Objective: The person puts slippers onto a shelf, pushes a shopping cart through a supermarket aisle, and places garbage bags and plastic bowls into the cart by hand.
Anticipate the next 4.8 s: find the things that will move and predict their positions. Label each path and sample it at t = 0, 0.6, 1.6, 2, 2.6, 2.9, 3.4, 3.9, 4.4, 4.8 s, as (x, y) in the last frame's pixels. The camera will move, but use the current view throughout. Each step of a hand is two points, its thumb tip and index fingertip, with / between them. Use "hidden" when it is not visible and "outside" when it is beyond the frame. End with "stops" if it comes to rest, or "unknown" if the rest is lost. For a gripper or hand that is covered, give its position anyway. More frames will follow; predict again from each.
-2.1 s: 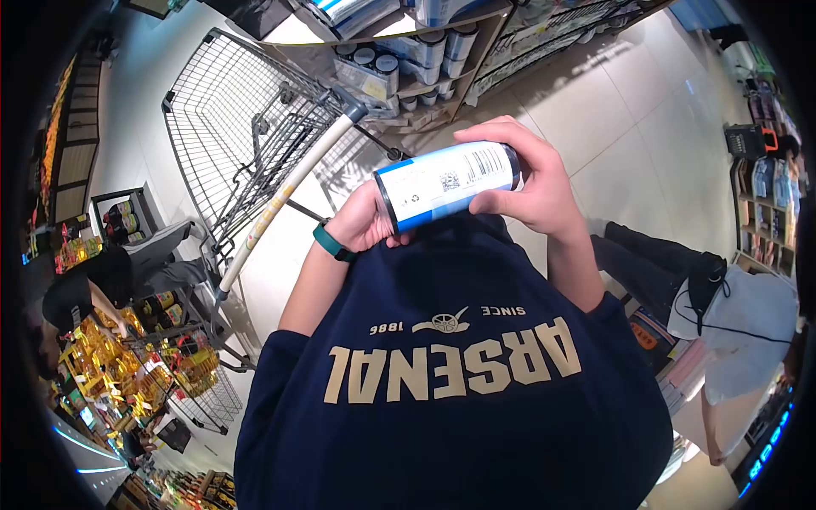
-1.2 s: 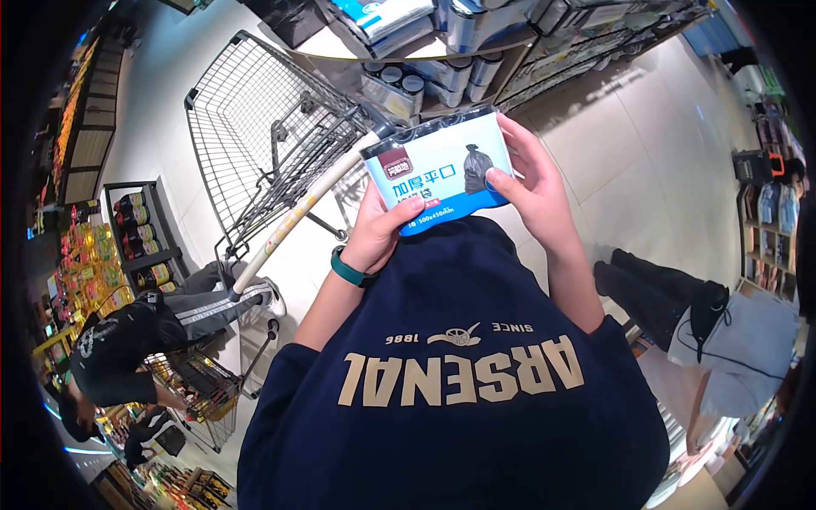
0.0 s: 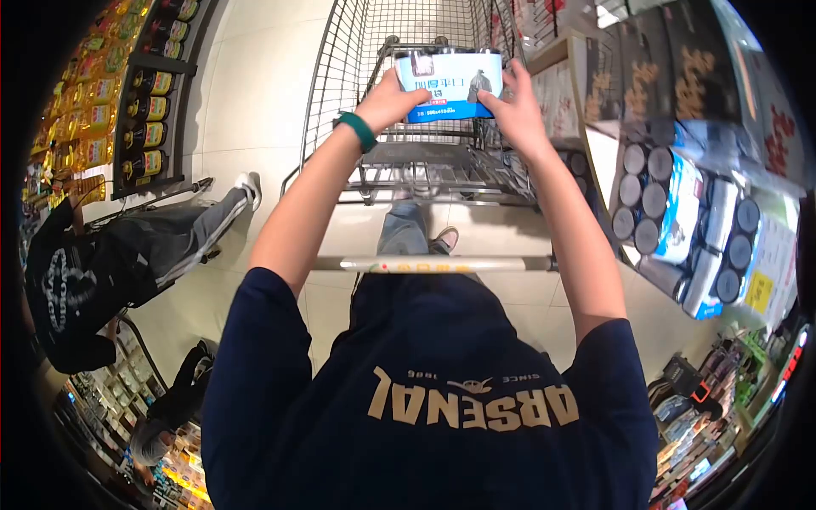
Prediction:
blue and white garbage bag pack: (449, 85) (445, 116) (454, 121) stops
blue and white garbage bag pack: (672, 207) (672, 207) (672, 207) (672, 207) (666, 230) (600, 289) (558, 285) (557, 284) (573, 321) (573, 328)
left hand: (431, 96)/(424, 79) (432, 125)/(420, 112) (465, 168)/(462, 150) (622, 216)/(631, 183) (644, 246)/(641, 177) (583, 294)/(584, 226) (547, 275)/(552, 235) (542, 268)/(548, 233) (562, 288)/(568, 289) (561, 337)/(579, 312)
right hand: (481, 93)/(512, 62) (460, 121)/(474, 106) (497, 174)/(495, 164) (611, 269)/(616, 245) (655, 273)/(646, 250) (607, 318)/(620, 287) (569, 306)/(575, 281) (568, 307)/(575, 281) (541, 378)/(604, 343) (536, 362)/(607, 341)

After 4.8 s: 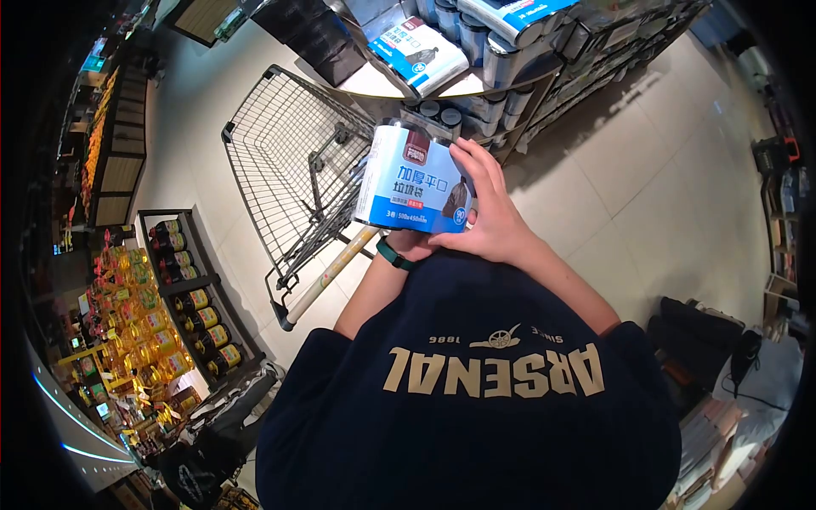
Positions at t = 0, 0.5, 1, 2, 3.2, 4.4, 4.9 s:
blue and white garbage bag pack: (416, 178) (428, 169) (405, 171) (294, 239) (310, 253) stops
black garbage bag box: (288, 15) (288, 15) (288, 15) (249, 24) (375, 202) stops
left hand: (413, 194)/(448, 168) (392, 162)/(393, 154) (368, 174)/(369, 155) (264, 249)/(270, 238) (277, 254)/(288, 247) (265, 253)/(286, 246) (268, 256)/(284, 247)
right hand: (442, 238)/(452, 150) (454, 218)/(482, 131) (430, 170)/(438, 125) (235, 50)/outside (373, 193)/(379, 155) stops

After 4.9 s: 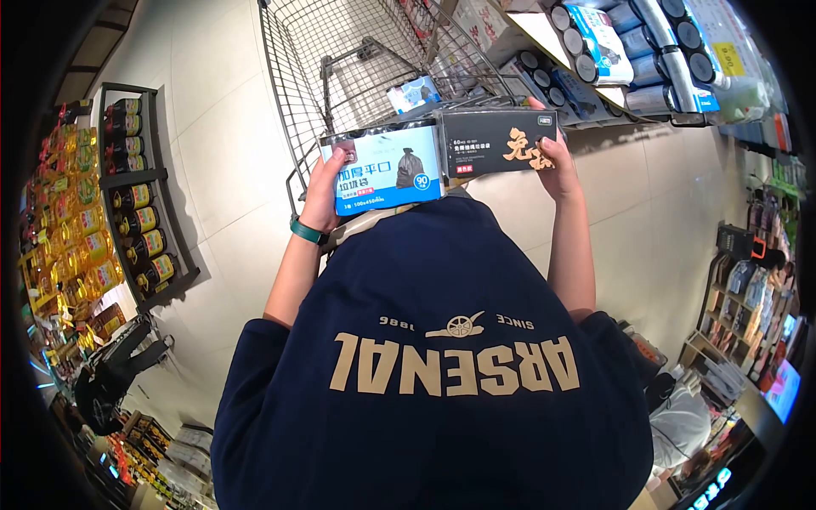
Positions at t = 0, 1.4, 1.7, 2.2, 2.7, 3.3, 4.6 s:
blue and white garbage bag pack: (385, 166) (377, 145) (371, 149) (394, 176) (364, 172) (370, 157) (332, 142)
black garbage bag box: (500, 142) (517, 138) (591, 119) (563, 183) (509, 197) (508, 197) (507, 206)
left hand: (335, 149)/(353, 146) (350, 171)/(340, 124) (313, 164)/(326, 120) (328, 161)/(363, 120) (328, 163)/(336, 122) (343, 191)/(334, 137) (331, 138)/(361, 130)
right hand: (544, 141)/(531, 103) (553, 174)/(557, 120) (619, 155)/(586, 119) (550, 98)/(526, 122) (473, 134)/(464, 152) (471, 135)/(464, 151) (468, 130)/(459, 159)

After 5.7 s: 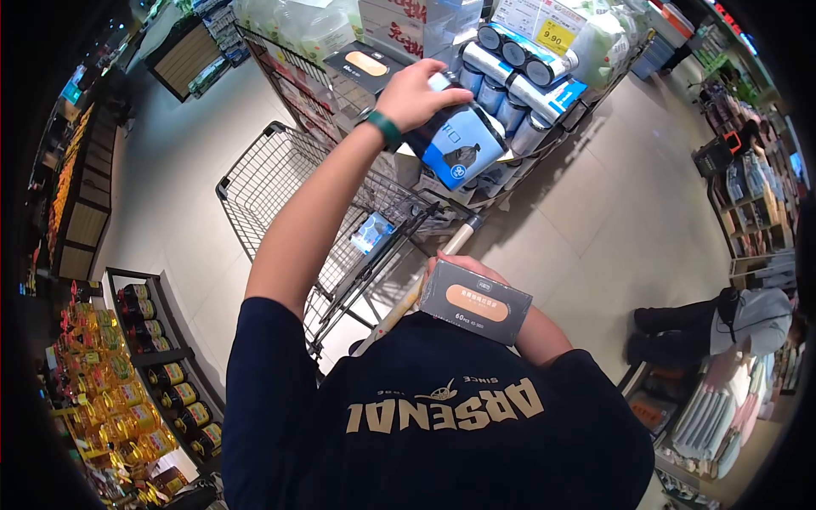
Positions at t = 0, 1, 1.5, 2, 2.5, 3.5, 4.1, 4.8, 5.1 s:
blue and white garbage bag pack: (456, 138) (467, 109) stops
black garbage bag box: (474, 302) (489, 279) (465, 259) (348, 272) (335, 284) (340, 264) (337, 262) (344, 266) (333, 261)
left hand: (468, 97)/(441, 67) (489, 149)/(504, 116) (411, 270)/(411, 189) (316, 276)/(317, 271) (319, 307)/(296, 282) (329, 262)/(326, 281) (332, 271)/(329, 284) (342, 273)/(332, 284) (348, 261)/(345, 263)
right hand: (441, 257)/(438, 274) (448, 234)/(447, 253) (441, 226)/(421, 243) (392, 208)/(367, 228) (358, 268)/(351, 243) (334, 255)/(349, 250) (350, 256)/(347, 248) (358, 256)/(360, 253) (349, 251)/(353, 245)

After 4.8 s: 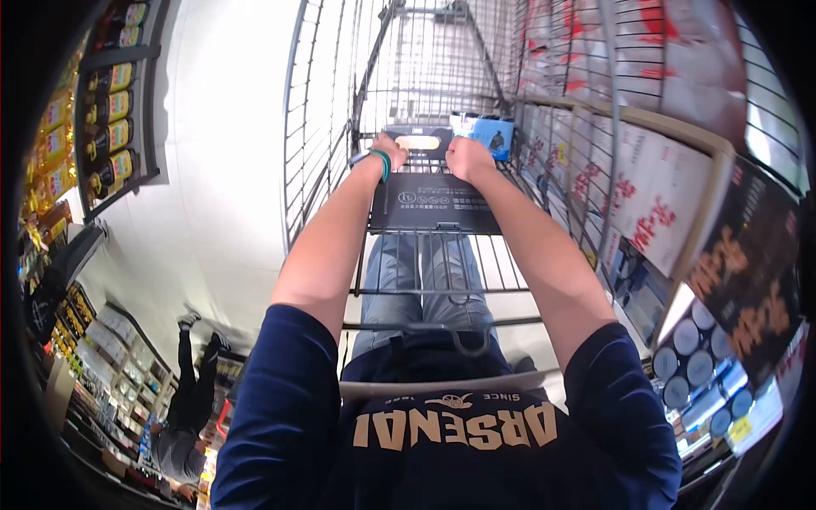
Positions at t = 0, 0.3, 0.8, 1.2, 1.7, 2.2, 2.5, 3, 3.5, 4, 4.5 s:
black garbage bag box: (418, 145) (428, 172) stops
white box with red lettering: hidden hidden hidden hidden hidden (733, 435) (609, 380) (535, 329) (532, 305) (533, 306) (544, 384)
left hand: (407, 149)/(380, 139) (456, 222)/(440, 191) (438, 343)/(439, 293) (422, 318)/(435, 280) (466, 311)/(490, 271) outside/(716, 446) (617, 462)/(647, 375) (493, 382)/(509, 308) (492, 334)/(497, 271) (492, 330)/(499, 269) (495, 449)/(532, 391)
right hand: (448, 158)/(452, 152) (472, 211)/(479, 198) (524, 342)/(542, 319) (649, 427)/(680, 407) unknown

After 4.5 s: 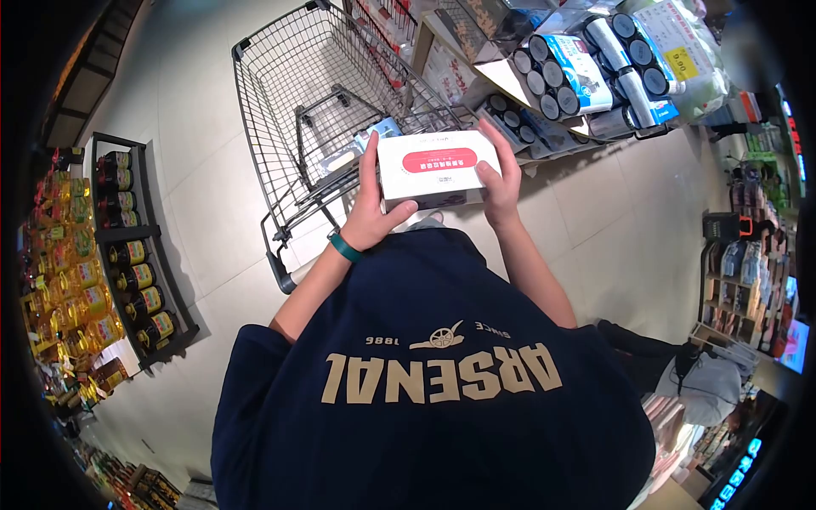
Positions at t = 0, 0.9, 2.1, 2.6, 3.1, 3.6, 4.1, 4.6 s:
white box with red lettering: (437, 167) (417, 176) (443, 158) (440, 195) (423, 176) (423, 172) (412, 161) (402, 160)
left hand: (415, 204)/(371, 135) (387, 172)/(365, 138) (373, 176)/(431, 178) (397, 191)/(397, 154) (376, 186)/(363, 144) (375, 179)/(365, 138) (362, 175)/(355, 136) (343, 182)/(338, 136)
right hand: (476, 164)/(482, 124) (501, 166)/(468, 133) (475, 160)/(455, 140) (445, 152)/(429, 163) (494, 166)/(463, 135) (495, 163)/(467, 132) (506, 96)/(522, 64) (492, 14)/outside

